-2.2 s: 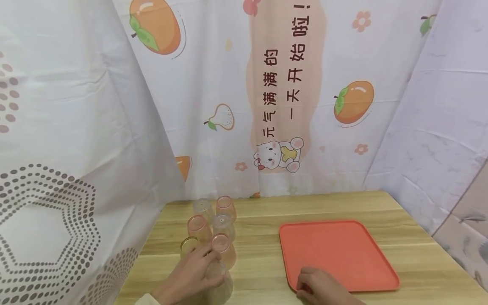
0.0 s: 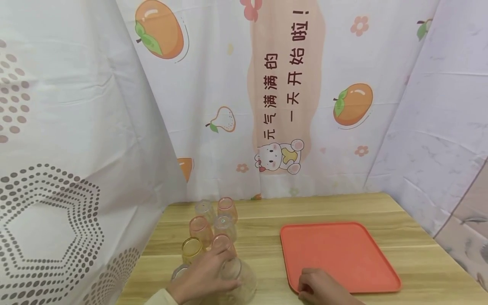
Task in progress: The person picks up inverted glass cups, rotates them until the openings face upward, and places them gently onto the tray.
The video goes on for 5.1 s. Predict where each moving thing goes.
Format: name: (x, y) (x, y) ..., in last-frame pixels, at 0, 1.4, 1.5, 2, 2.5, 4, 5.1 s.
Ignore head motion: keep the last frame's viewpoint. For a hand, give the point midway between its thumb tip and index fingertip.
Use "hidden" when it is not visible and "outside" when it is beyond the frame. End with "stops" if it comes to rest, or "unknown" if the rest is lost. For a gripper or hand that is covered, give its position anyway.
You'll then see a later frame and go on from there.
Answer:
clear smooth glass cup: (239, 280) (252, 274) (253, 273) (259, 270) (264, 268) (281, 256) (297, 241)
left hand: (236, 279) (249, 270) (249, 269) (254, 266) (259, 266) (264, 283) (286, 287)
right hand: (299, 302) (297, 301) (297, 300) (287, 287) (284, 276) (294, 259) (308, 247)

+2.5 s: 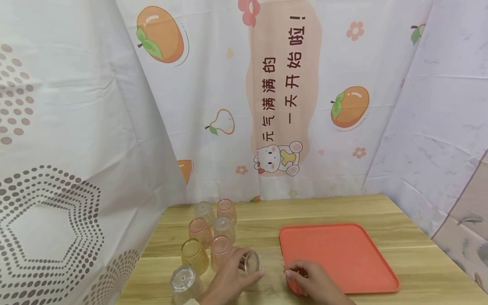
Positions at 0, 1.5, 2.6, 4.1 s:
clear smooth glass cup: (263, 269) (280, 256) (295, 241) (318, 226)
left hand: (258, 266) (263, 283) (285, 288) (285, 290)
right hand: (283, 276) (293, 259) (307, 248) (329, 234)

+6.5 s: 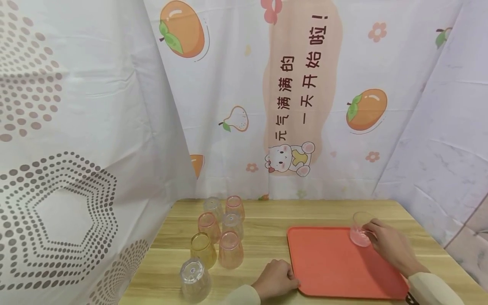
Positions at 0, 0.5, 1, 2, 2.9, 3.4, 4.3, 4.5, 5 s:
right hand: (366, 235) (369, 234) (371, 234) (359, 239) (334, 257) (322, 271) (307, 297) (306, 299) (305, 302)

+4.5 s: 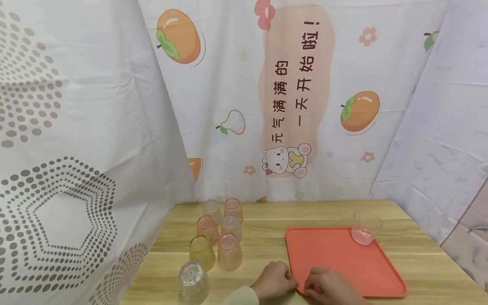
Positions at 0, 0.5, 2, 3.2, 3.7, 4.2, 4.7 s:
left hand: (293, 291) (292, 291) (228, 262) (197, 278) (195, 280) (195, 283) (196, 285)

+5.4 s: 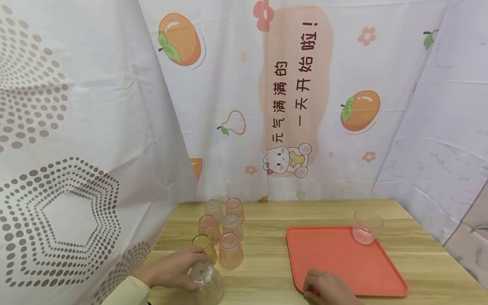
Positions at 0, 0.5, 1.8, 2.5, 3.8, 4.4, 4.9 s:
clear faceted glass cup: (206, 283) (217, 283) (248, 282) (259, 277) (271, 264) (275, 264) (279, 261)
left hand: (205, 283) (215, 282) (248, 280) (259, 275) (268, 263) stops
right hand: (304, 301) (304, 302) (304, 301) (304, 302) (293, 278) (293, 270) (295, 263)

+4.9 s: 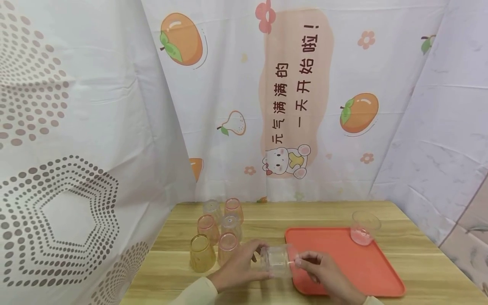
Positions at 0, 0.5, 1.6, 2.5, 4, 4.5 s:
clear faceted glass cup: (279, 261) (286, 255) (295, 249) (303, 245) (337, 241) (349, 243)
left hand: (271, 264) (268, 268) (280, 288) (288, 290) stops
right hand: (294, 263) (299, 259) (306, 256) (315, 250) (347, 248) (357, 251)

